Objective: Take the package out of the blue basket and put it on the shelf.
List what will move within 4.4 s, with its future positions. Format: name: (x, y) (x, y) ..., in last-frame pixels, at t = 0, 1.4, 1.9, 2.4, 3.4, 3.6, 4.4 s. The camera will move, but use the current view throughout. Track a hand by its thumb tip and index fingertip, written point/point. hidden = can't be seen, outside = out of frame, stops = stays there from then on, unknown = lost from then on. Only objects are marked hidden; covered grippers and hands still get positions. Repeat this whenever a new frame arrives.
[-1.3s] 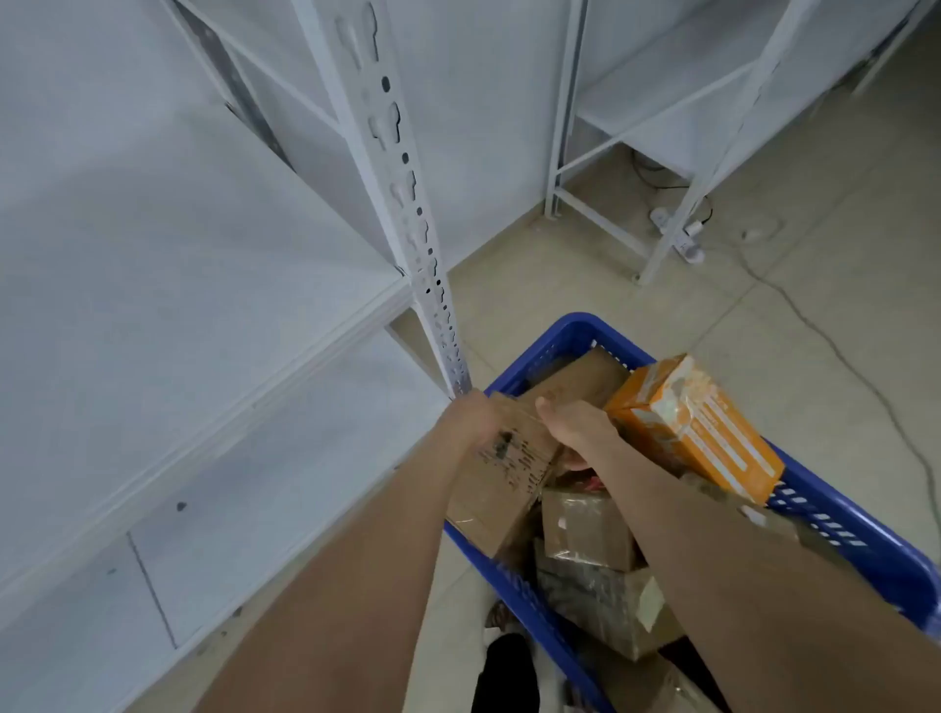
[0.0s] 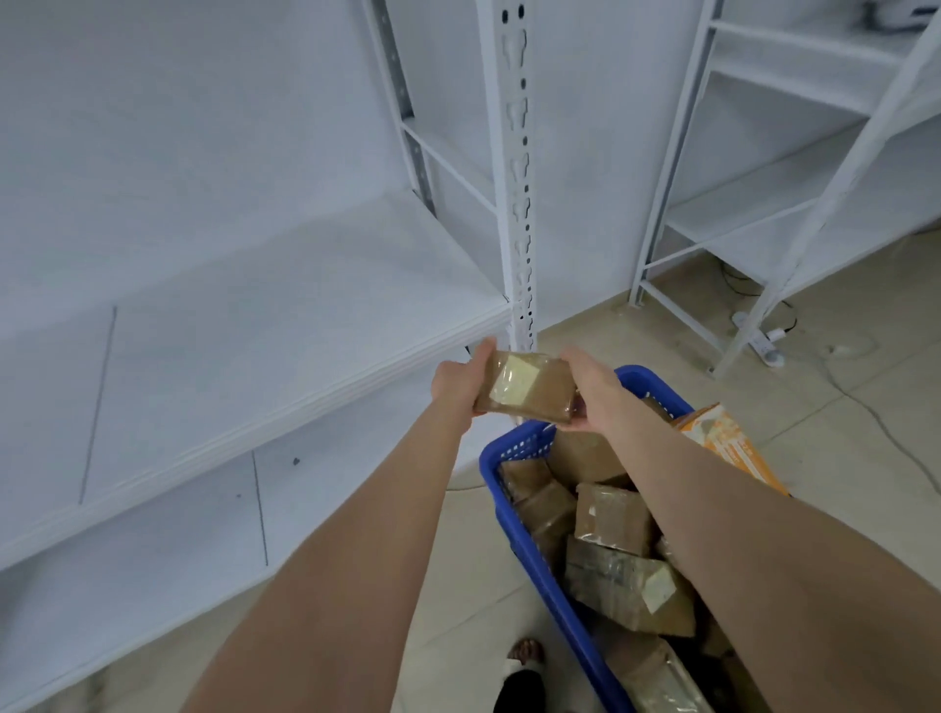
brown cardboard package with white label: (528, 385) (67, 413) outside outside hidden hidden hidden
left hand: (496, 333)/(486, 370) (32, 487)/(51, 448) outside outside unknown
right hand: (554, 359)/(561, 376) (132, 483)/(156, 455) outside outside unknown

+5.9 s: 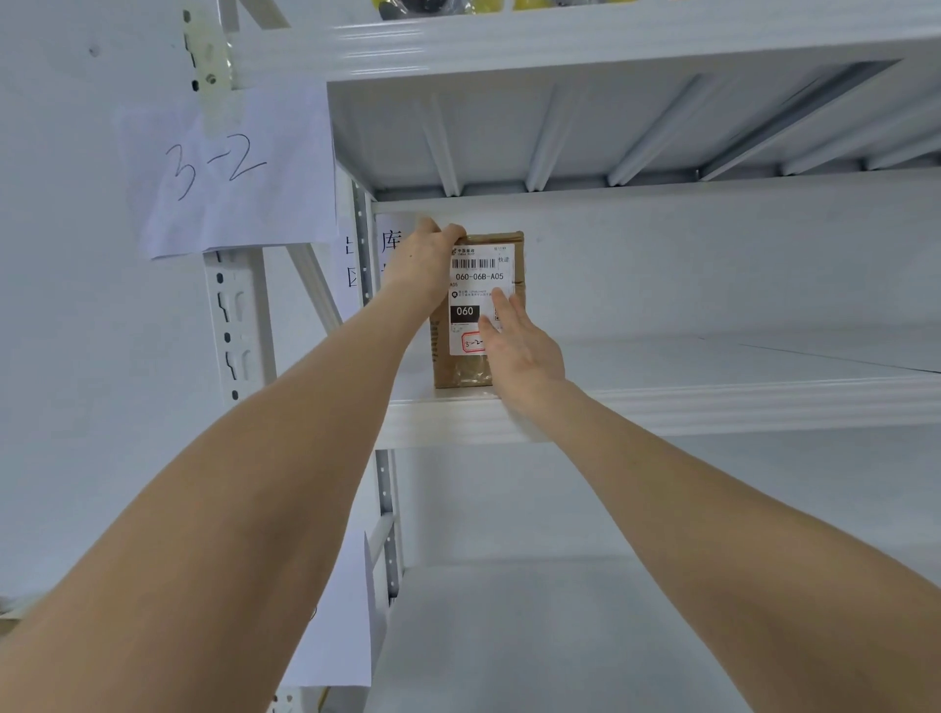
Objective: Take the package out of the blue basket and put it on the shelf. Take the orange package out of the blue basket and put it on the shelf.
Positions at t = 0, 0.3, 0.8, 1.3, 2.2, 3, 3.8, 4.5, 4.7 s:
left hand: (445, 263)/(457, 226) (447, 266)/(458, 230) (443, 275)/(465, 214) (667, 357)/(689, 311) outside outside outside outside outside

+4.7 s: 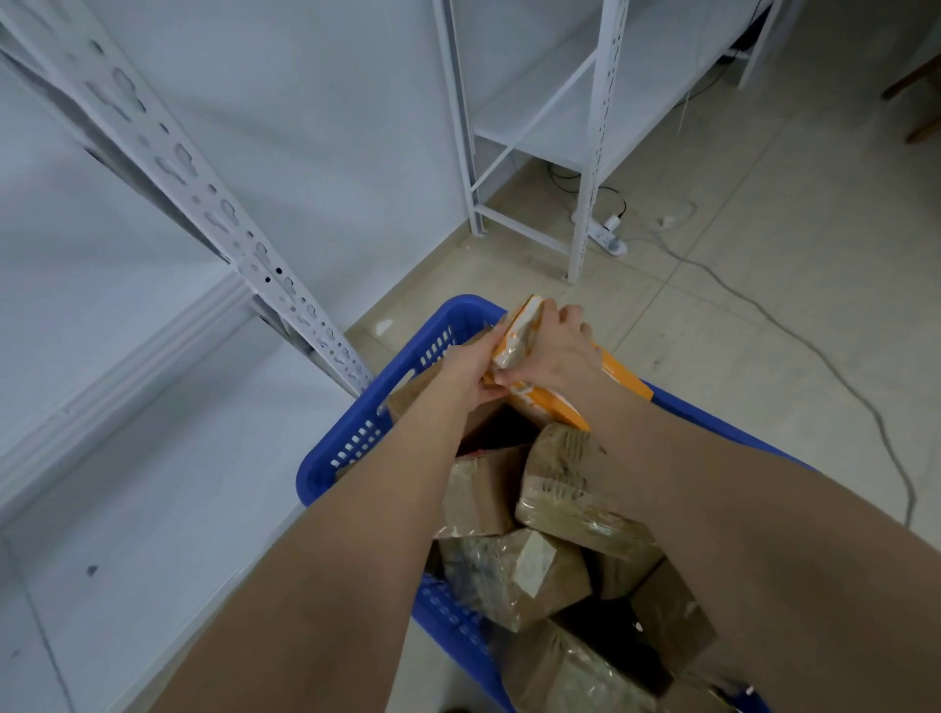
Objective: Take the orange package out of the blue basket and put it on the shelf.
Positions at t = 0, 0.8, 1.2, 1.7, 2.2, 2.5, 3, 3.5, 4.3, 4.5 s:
orange package: (566, 369) outside hidden hidden hidden hidden hidden hidden hidden hidden
left hand: (512, 325)/(500, 344) outside unknown
right hand: (491, 379)/(546, 304) outside unknown

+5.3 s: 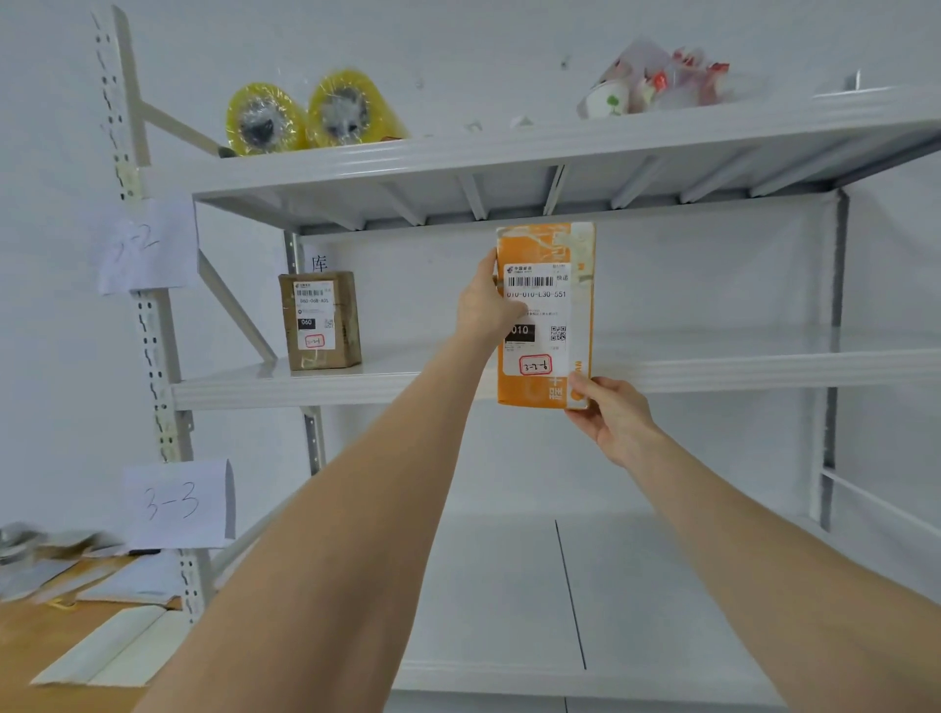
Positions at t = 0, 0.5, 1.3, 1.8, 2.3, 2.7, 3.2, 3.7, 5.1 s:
orange package: (544, 315) (662, 272) (736, 269) (735, 285) (740, 286) (737, 287) (722, 290) (707, 290) (737, 296)
left hand: (524, 305)/(499, 251) (634, 266)/(610, 229) (705, 274)/(680, 237) (700, 291)/(674, 258) (707, 245)/(710, 188) (709, 246)/(718, 209) (694, 252)/(703, 215) (680, 256)/(690, 222) outside
right hand: (567, 377)/(574, 381) (672, 334)/(681, 339) (739, 330)/(746, 308) (749, 339)/(756, 314) (744, 331)/(777, 278) (743, 314)/(743, 282) (733, 308)/(731, 288) (716, 299)/(712, 292) outside

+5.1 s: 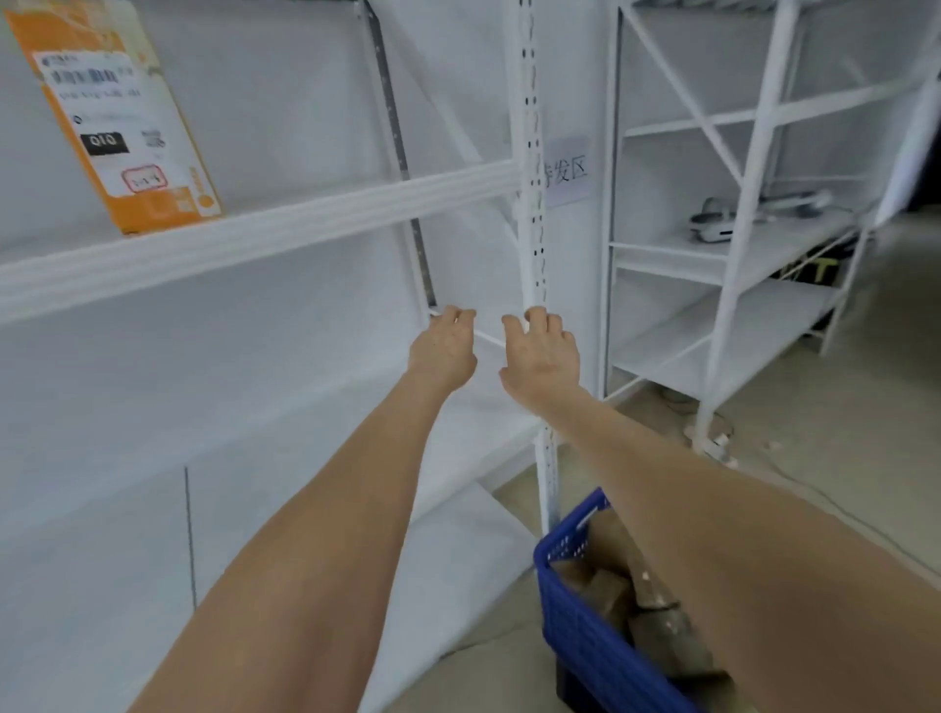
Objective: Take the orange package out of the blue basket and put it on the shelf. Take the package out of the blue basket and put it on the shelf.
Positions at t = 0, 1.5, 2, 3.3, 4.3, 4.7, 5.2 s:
long brown taped package with red sticker: (651, 584) (671, 570) (714, 500) (493, 417) (456, 458) (446, 457) (440, 447)
left hand: (461, 348)/(466, 307) (659, 539)/(636, 556) (682, 470)/(668, 481) (427, 445)/(460, 442) (373, 468)/(389, 473) (383, 461)/(396, 456) (409, 446)/(411, 466)
right hand: (511, 363)/(510, 315) (668, 538)/(683, 556) (704, 475)/(717, 490) (502, 422)/(486, 450) (475, 440)/(478, 386) (484, 389)/(463, 404) (480, 459)/(476, 422)

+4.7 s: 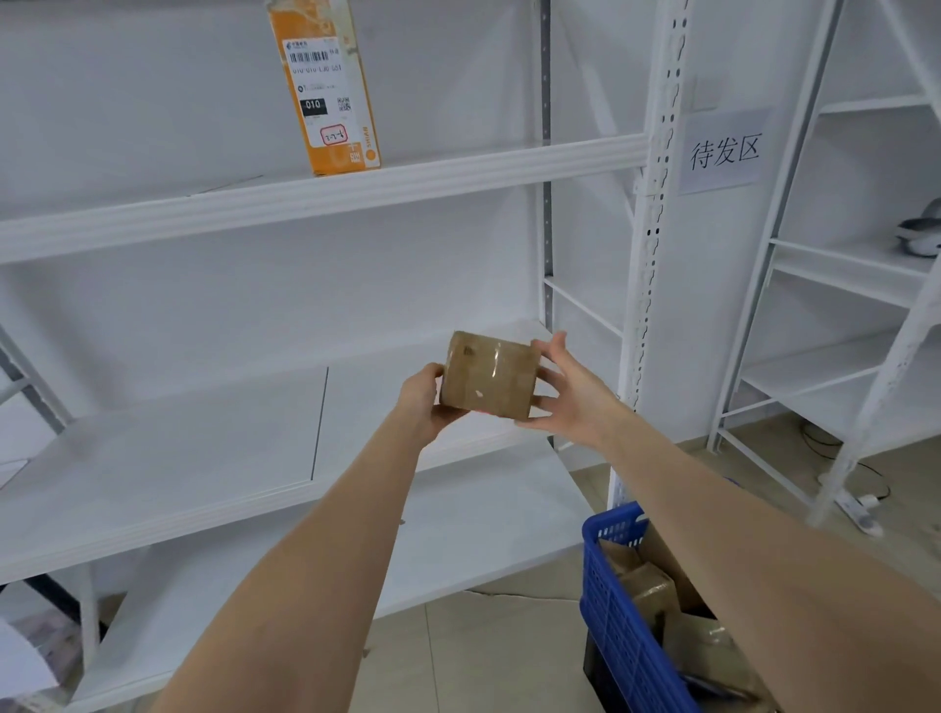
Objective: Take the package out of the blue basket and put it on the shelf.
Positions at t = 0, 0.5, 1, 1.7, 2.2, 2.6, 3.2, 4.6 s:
long brown taped package with red sticker: (490, 376) (490, 370) (495, 377) (445, 388) (439, 356) (411, 350) (352, 330) (376, 224)
left hand: (451, 376)/(461, 374) (471, 368)/(471, 386) (449, 395)/(469, 374) (381, 421)/(438, 376) (391, 362)/(370, 337) (373, 359)/(351, 322) (296, 327)/(308, 340) (330, 164)/(317, 128)
right hand: (540, 337)/(525, 349) (528, 397)/(537, 370) (516, 363)/(518, 376) (491, 364)/(494, 385) (487, 340)/(481, 358) (462, 342)/(460, 349) (376, 306)/(403, 326) (388, 257)/(402, 258)

